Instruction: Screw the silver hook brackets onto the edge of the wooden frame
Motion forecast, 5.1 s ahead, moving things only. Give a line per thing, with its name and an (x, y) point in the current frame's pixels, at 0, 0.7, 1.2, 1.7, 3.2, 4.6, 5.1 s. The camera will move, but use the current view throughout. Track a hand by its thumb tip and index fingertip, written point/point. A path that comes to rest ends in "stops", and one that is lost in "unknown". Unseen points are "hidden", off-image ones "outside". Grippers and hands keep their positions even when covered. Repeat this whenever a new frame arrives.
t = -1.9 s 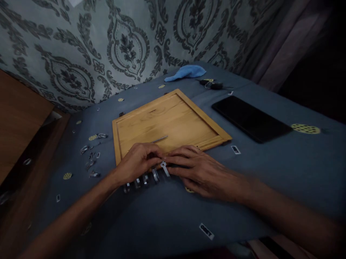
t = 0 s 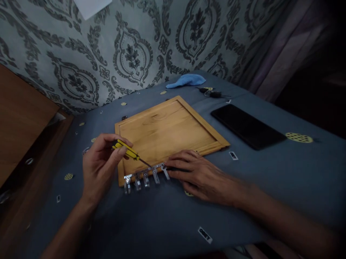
yellow and black screwdriver: (133, 155) (148, 158) (148, 158) (146, 156) (146, 152) stops
left hand: (127, 144)/(125, 142) (147, 156)/(146, 153) (144, 156)/(145, 151) (145, 154)/(147, 150) (148, 153)/(150, 139) (146, 150)/(149, 134) (150, 151)/(151, 137)
right hand: (180, 180)/(162, 176) (180, 181)/(163, 177) (180, 179)/(162, 176) (177, 180)/(160, 173) (172, 183)/(158, 174) stops

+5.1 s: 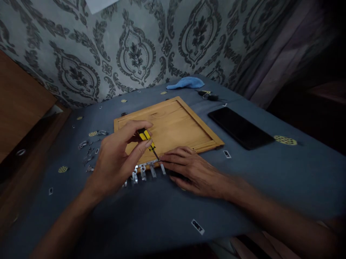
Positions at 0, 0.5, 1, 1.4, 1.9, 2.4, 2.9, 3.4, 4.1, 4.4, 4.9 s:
yellow and black screwdriver: (148, 142) (155, 148) (153, 145) (153, 144) (151, 143) (148, 142) (147, 142) (148, 142) (150, 143) stops
left hand: (151, 142)/(153, 128) (153, 150)/(166, 140) (155, 145)/(160, 134) (149, 143)/(157, 129) (151, 141)/(157, 130) (150, 140)/(156, 128) (149, 139)/(156, 128) (153, 140)/(157, 129) (153, 142)/(159, 129) (152, 142)/(160, 130) (153, 142)/(159, 132)
right hand: (169, 176)/(155, 167) (170, 177)/(154, 167) (169, 177)/(154, 167) (169, 176)/(155, 167) (170, 176)/(156, 167) (162, 179)/(157, 169) (163, 176)/(161, 177) stops

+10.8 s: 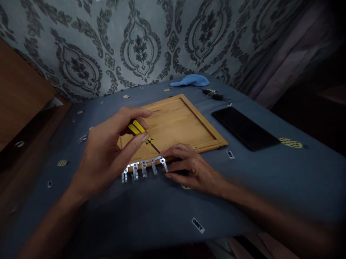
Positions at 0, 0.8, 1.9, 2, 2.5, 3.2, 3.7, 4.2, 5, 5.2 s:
yellow and black screwdriver: (144, 135) (155, 141) (150, 138) (150, 137) (155, 141) (156, 141) (154, 140) stops
left hand: (146, 134)/(153, 117) (157, 142)/(165, 129) (150, 138)/(155, 118) (150, 138)/(155, 118) (157, 141)/(161, 127) (158, 141)/(165, 131) (152, 139)/(163, 130) (157, 141)/(165, 130) (153, 140)/(163, 125) (153, 140)/(163, 124)

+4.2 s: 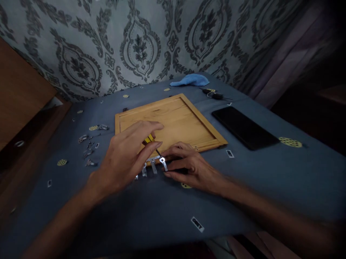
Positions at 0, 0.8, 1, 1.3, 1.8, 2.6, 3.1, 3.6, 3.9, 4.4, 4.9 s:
left hand: (157, 140)/(164, 129) (152, 139)/(162, 124) (153, 139)/(162, 123) (159, 141)/(162, 123) (153, 141)/(162, 125) (153, 141)/(163, 126) (157, 141)/(164, 128) (148, 139)/(160, 123) (152, 141)/(162, 128) (155, 143)/(168, 133) (154, 143)/(165, 129)

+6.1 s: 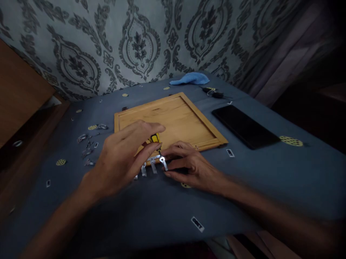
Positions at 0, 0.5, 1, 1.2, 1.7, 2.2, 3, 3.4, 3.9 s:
left hand: (156, 141)/(167, 133) (154, 142)/(164, 123) (150, 141)/(161, 124) (153, 142)/(163, 126) (158, 142)/(167, 131) (153, 142)/(170, 133) (154, 143)/(164, 132) (160, 143)/(164, 132) (153, 144)/(166, 134)

